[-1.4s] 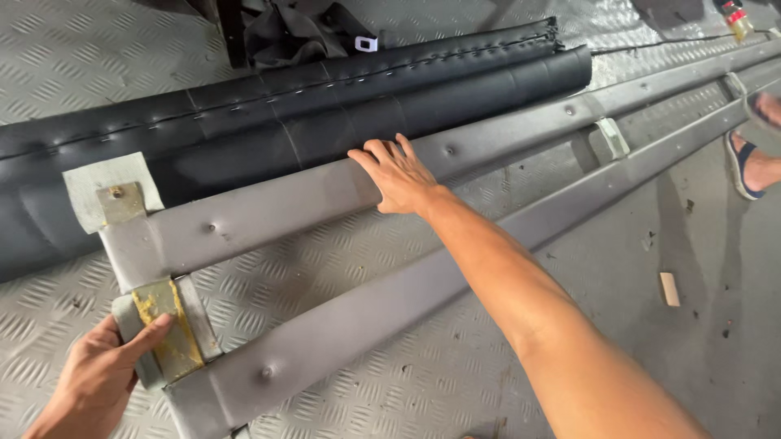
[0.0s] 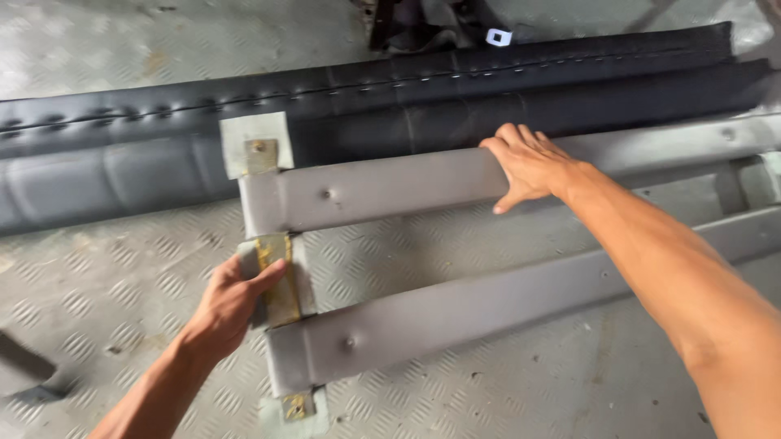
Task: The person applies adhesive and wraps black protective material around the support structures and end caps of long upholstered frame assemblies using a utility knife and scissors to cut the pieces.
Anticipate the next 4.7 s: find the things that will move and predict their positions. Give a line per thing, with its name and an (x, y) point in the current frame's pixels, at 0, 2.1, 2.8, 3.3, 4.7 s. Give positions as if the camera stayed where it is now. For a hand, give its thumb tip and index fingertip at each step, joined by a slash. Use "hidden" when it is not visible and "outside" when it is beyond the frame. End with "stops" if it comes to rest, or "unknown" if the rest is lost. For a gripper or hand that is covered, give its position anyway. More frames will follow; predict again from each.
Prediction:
grey upholstered two-rail frame: (512, 238) (576, 286) (493, 326) (442, 334) (442, 334)
large black vinyl piece: (278, 280) hidden (298, 357) (293, 367) (293, 367)
right hand: (495, 211)/(483, 144) (669, 361)/(702, 354) (566, 401)/(556, 372) (336, 239)/(344, 217) (303, 254)/(308, 234)

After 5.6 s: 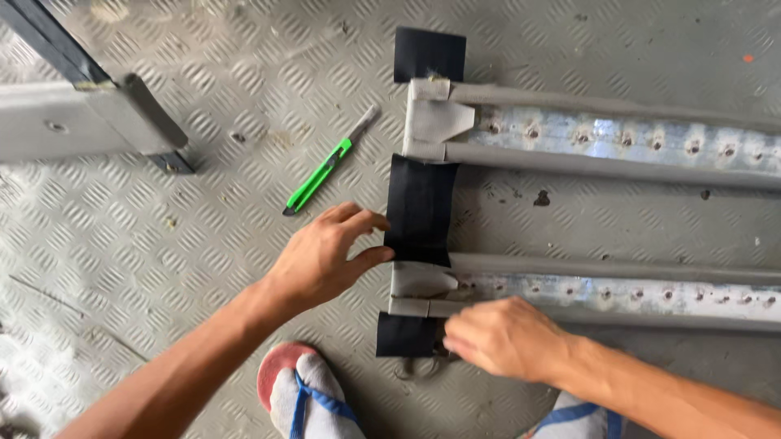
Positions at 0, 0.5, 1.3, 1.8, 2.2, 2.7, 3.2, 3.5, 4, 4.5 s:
green utility knife: (326, 168) (326, 168) (326, 168) (344, 147) (330, 149) (343, 193) (500, 224) (505, 227) (533, 253) (533, 253)
large metal scissors: (439, 357) (471, 357) (533, 263) (575, 223) (576, 220) (620, 237) (609, 221) (609, 221) (612, 218) (632, 218)
left hand: (386, 256)/(382, 226) (410, 251)/(410, 240) (421, 257)/(420, 244) (365, 195)/(350, 181) (325, 175)/(312, 163) (344, 209)/(350, 204) (448, 259)/(447, 250) (407, 183)/(420, 165) (400, 195)/(415, 178) (408, 184)/(424, 168)
right hand: (453, 337)/(455, 326) (467, 373)/(445, 342) (552, 298)/(532, 280) (574, 265)/(537, 227) (535, 240)/(525, 209) (559, 252)/(565, 230) (484, 236)/(470, 222) (513, 231)/(508, 212) (584, 227)/(593, 219) (602, 214)/(614, 213)

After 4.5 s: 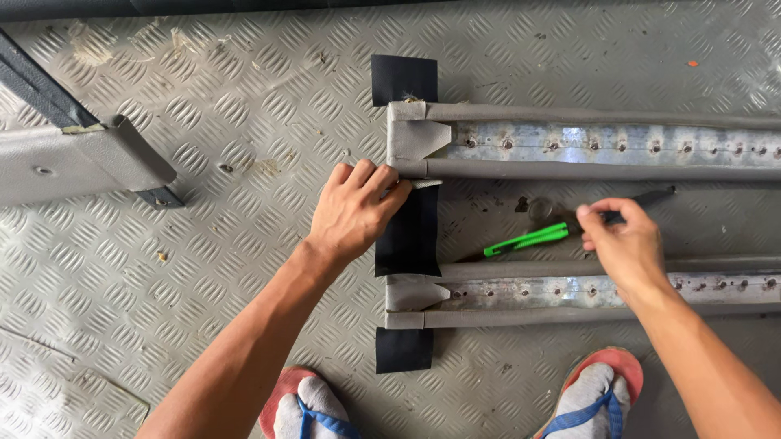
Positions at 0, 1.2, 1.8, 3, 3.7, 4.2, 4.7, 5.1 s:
large metal scissors: (605, 215) (627, 197) (522, 232) (517, 186) (527, 191) (507, 191) (504, 194) (503, 196)
left hand: (392, 199)/(406, 182) (404, 181)/(406, 174) (407, 183)/(402, 174) (408, 178)/(399, 175) (407, 185)/(404, 177) (403, 187)/(403, 179) stops
right hand: (579, 214)/(589, 212) (613, 241)/(638, 175) (562, 247)/(544, 216) (556, 234)/(550, 177) (565, 238)/(559, 178) (547, 235)/(539, 180) stops

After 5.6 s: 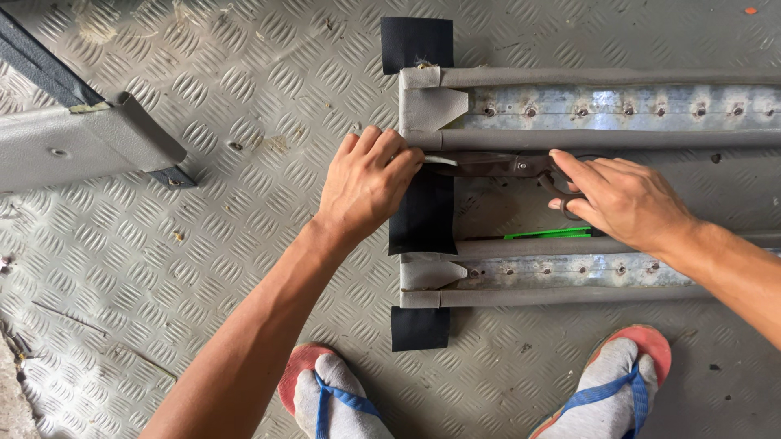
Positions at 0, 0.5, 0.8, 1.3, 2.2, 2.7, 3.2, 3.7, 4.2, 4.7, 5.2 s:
large metal scissors: (521, 166) (521, 165) (520, 164) (508, 161) (497, 154) (489, 147) (583, 128) (583, 121) stops
small black vinyl strip: hidden hidden hidden hidden hidden (435, 124) (362, 185) (306, 231) stops
left hand: (419, 165)/(418, 157) (418, 163)/(416, 158) (416, 158)/(416, 151) (419, 158)/(417, 153) (423, 149)/(415, 145) (411, 129)/(410, 121) (370, 181)/(345, 141) (416, 159)/(406, 146) (407, 156)/(413, 152) (405, 150)/(413, 149) (402, 148)/(399, 144)
right hand: (565, 209)/(556, 154) (567, 207)/(558, 157) (566, 205)/(557, 152) (561, 202)/(549, 148) (548, 193)/(533, 139) (542, 185)/(527, 134) (611, 180)/(610, 155) (438, 164)/(437, 165) (444, 156)/(435, 159) stops

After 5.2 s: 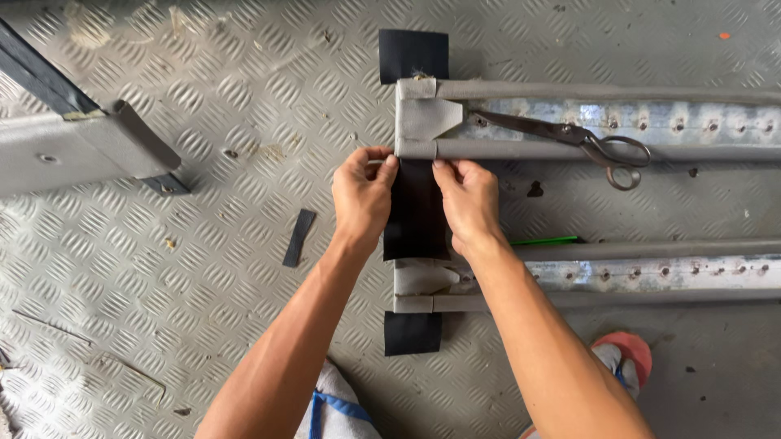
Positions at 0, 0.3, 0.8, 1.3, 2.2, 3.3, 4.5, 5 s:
green utility knife: (539, 241) (539, 241) (539, 241) (539, 241) (539, 241) (539, 241) (539, 241) (517, 248)
large metal scissors: (567, 133) (567, 133) (567, 133) (567, 133) (567, 133) (544, 129) (572, 143) (569, 133)
left hand: (393, 157)/(390, 152) (393, 174)/(377, 148) (401, 194)/(395, 166) (396, 193)/(394, 162) (400, 215)/(398, 173) (420, 273)/(419, 244) (402, 273)/(417, 252) (408, 269)/(412, 250)
right hand: (436, 161)/(429, 166) (440, 162)/(437, 161) (429, 197)/(434, 179) (427, 188)/(433, 170) (430, 199)/(426, 186) (521, 160)/(538, 121) (623, 184)/(607, 135) (565, 253)/(535, 244)

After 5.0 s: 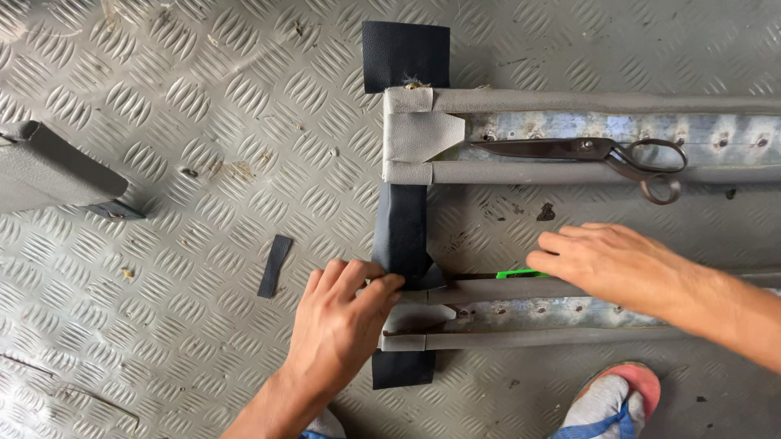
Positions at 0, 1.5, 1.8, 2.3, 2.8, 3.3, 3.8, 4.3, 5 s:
green utility knife: (519, 273) (466, 246) (466, 261) (437, 278) (493, 252) (491, 251) (511, 250) (549, 256) (549, 256)
left hand: (396, 298)/(401, 277) (403, 287)/(404, 271) (404, 310)/(409, 281) (385, 316)/(394, 293) (383, 322)/(393, 304) (384, 317)/(392, 303) (410, 296)/(405, 282) (414, 270)/(411, 259) (413, 282)/(411, 264)
right hand: (572, 273)/(538, 261) (474, 250)/(462, 241) (450, 273)/(438, 263) (434, 282)/(427, 275) (446, 280)/(410, 268) (441, 283)/(406, 270) (464, 268)/(453, 255) (610, 191)/(604, 161) (655, 186)/(627, 132)

